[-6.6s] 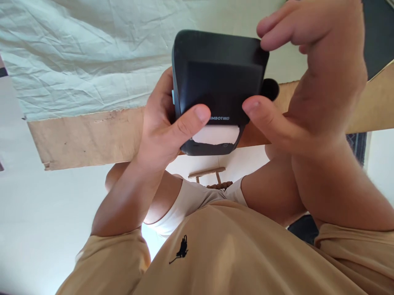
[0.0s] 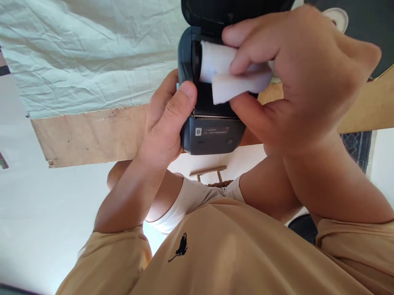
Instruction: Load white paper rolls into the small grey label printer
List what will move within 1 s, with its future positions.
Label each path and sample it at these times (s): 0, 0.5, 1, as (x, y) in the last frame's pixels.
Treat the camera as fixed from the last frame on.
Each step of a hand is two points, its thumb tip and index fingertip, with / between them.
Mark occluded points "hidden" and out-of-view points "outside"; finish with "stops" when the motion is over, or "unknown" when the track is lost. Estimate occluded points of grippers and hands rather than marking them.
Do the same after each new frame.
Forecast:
small grey label printer: hidden (213, 91) (222, 91)
small white paper roll with black core: (231, 67) (218, 99) hidden

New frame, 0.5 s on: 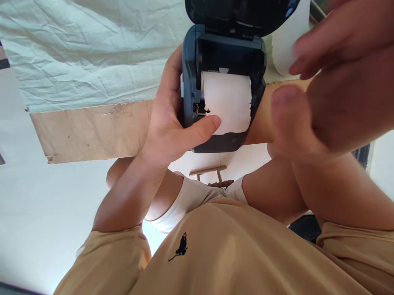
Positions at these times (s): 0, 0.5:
small grey label printer: (222, 86) (231, 86)
left hand: (218, 115)/(204, 55) (226, 119)/(210, 51)

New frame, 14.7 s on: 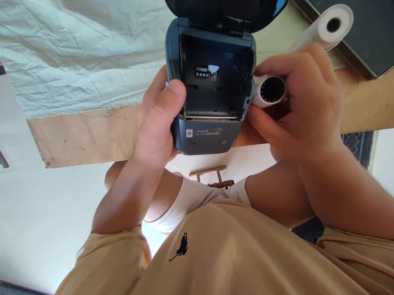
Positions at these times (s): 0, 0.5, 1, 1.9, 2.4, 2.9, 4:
small white paper roll with black core: (269, 91) (269, 88) (270, 90) (267, 94) (249, 85) (226, 74) hidden
right hand: (246, 110)/(248, 76) (255, 108)/(246, 75) (255, 109)/(247, 79) (248, 112)/(247, 80) unknown

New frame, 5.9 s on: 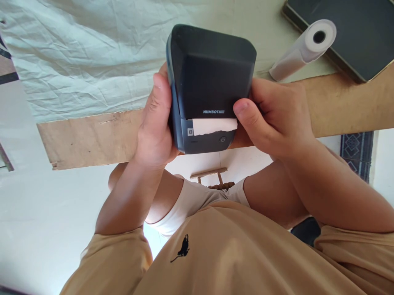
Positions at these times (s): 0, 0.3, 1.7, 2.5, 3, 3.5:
small grey label printer: (211, 88) (209, 89) (208, 89) (209, 90) (218, 91) (216, 104)
small white paper roll with black core: hidden hidden hidden hidden (215, 122) (226, 106)
left hand: (180, 50)/(213, 68) (159, 75)/(212, 76) (167, 86)/(162, 114) unknown
right hand: (237, 99)/(253, 117) (236, 101)/(250, 118) (236, 106)/(245, 118) (223, 126)/(245, 119) (246, 110)/(279, 134) (252, 91)/(234, 94)

